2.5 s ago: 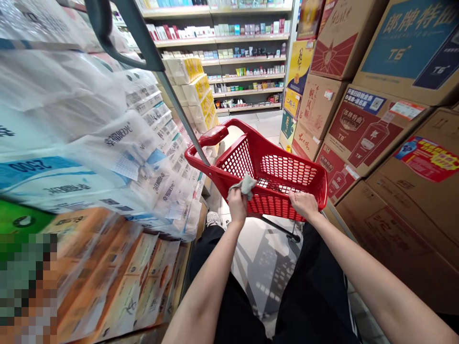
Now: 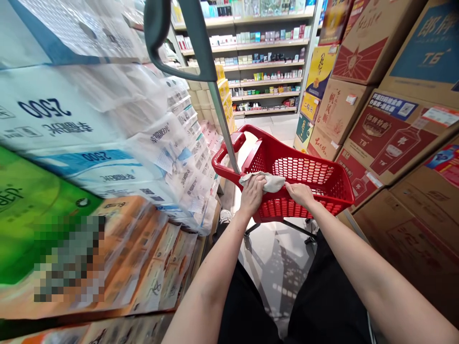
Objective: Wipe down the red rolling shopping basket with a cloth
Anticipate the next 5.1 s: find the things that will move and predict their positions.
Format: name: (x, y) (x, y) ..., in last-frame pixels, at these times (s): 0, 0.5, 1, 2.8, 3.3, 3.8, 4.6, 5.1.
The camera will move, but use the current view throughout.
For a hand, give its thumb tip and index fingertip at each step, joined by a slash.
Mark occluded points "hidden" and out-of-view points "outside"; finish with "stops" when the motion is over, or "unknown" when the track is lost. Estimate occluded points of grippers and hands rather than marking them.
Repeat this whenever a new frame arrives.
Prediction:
light grey cloth: (265, 182) (250, 197) (237, 186) hidden (239, 184) (236, 161) (231, 161) (231, 163)
left hand: (263, 187)/(268, 184) (244, 204)/(246, 197) (243, 189)/(238, 181) unknown
right hand: (286, 183)/(290, 193) (283, 185)/(287, 193) (264, 180)/(265, 187) (269, 176)/(270, 181) (270, 178)/(271, 185) (272, 180)/(274, 188) stops

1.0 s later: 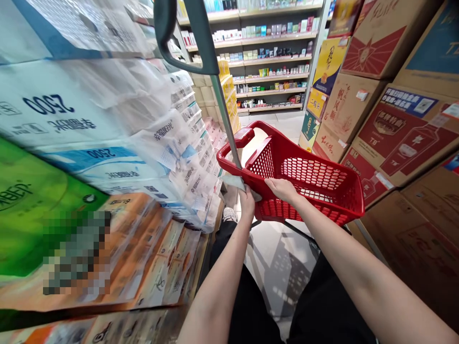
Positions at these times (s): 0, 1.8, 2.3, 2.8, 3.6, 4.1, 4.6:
light grey cloth: (240, 185) hidden (242, 183) (239, 159) (234, 160) (234, 161) (228, 164)
right hand: (267, 180)/(269, 186) (273, 175)/(273, 180) (274, 178)/(275, 184) (275, 180)/(277, 188) (275, 179)/(276, 187) (275, 179)/(278, 189) (271, 181)/(273, 188)

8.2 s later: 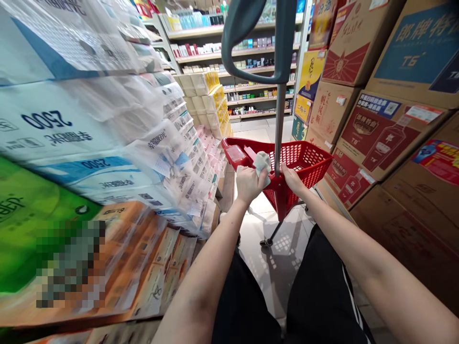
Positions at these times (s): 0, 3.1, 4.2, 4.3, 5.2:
light grey cloth: (263, 165) (264, 161) (262, 173) (262, 174) (240, 184)
left hand: (266, 171)/(259, 177) (263, 150)/(260, 144) unknown

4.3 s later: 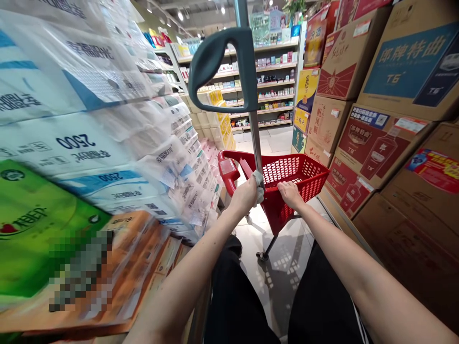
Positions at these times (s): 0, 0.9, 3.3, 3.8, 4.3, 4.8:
light grey cloth: (258, 185) (238, 194) (263, 205) (269, 202) (273, 202) (277, 201)
left hand: (259, 187)/(259, 181) (267, 186)/(257, 194) (276, 182)/(269, 188) (289, 187)/(283, 192) (293, 188)/(285, 190) (279, 178)/(281, 179)

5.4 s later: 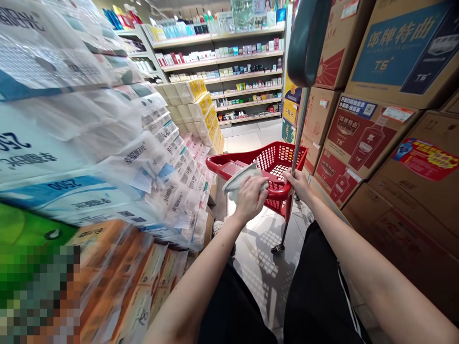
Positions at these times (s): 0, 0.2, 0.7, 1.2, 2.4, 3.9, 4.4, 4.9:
red rolling shopping basket: (268, 172) (268, 172) (265, 174) (266, 175) (266, 186) hidden hidden (267, 182)
light grey cloth: (240, 180) (243, 189) (236, 188) (243, 193) (241, 205) (241, 195) (243, 212) (259, 205)
left hand: (263, 189)/(266, 179) (266, 184)/(271, 176) (251, 174)/(253, 170) (253, 167)/(250, 174) (230, 183)/(233, 185) (239, 205)/(243, 191) (250, 204)/(238, 196) (259, 193)/(254, 180)
right hand: (286, 173)/(289, 182) (285, 173)/(288, 182) (281, 175)/(283, 182) (287, 177)/(290, 186) (295, 174)/(301, 185) unknown

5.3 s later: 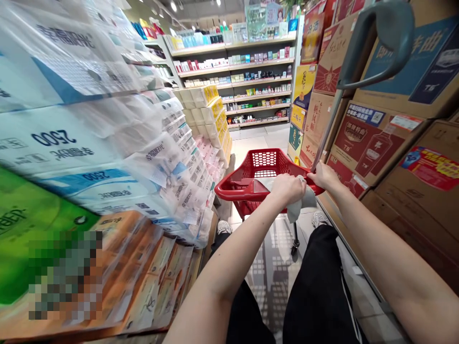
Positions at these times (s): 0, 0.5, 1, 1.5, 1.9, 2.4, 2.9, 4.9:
red rolling shopping basket: (264, 180) (269, 183) (268, 185) (266, 187) (264, 188) (262, 187) (261, 194) (252, 198)
light grey cloth: (301, 199) (247, 208) (242, 217) (252, 216) (246, 218) (243, 216) (245, 233) (231, 221)
left hand: (308, 182)/(297, 187) (249, 196)/(248, 189) (250, 193)/(243, 201) (249, 206)/(245, 203) (244, 202)/(240, 205) (244, 196)/(236, 204) (248, 228)/(246, 218) (243, 234)/(251, 220)
right hand: (308, 174)/(314, 168) (309, 173)/(313, 167) (309, 171)/(317, 166) (295, 164)/(297, 166) (280, 168)/(288, 178) (277, 168)/(286, 179) (283, 174)/(289, 183) (283, 166)/(285, 175)

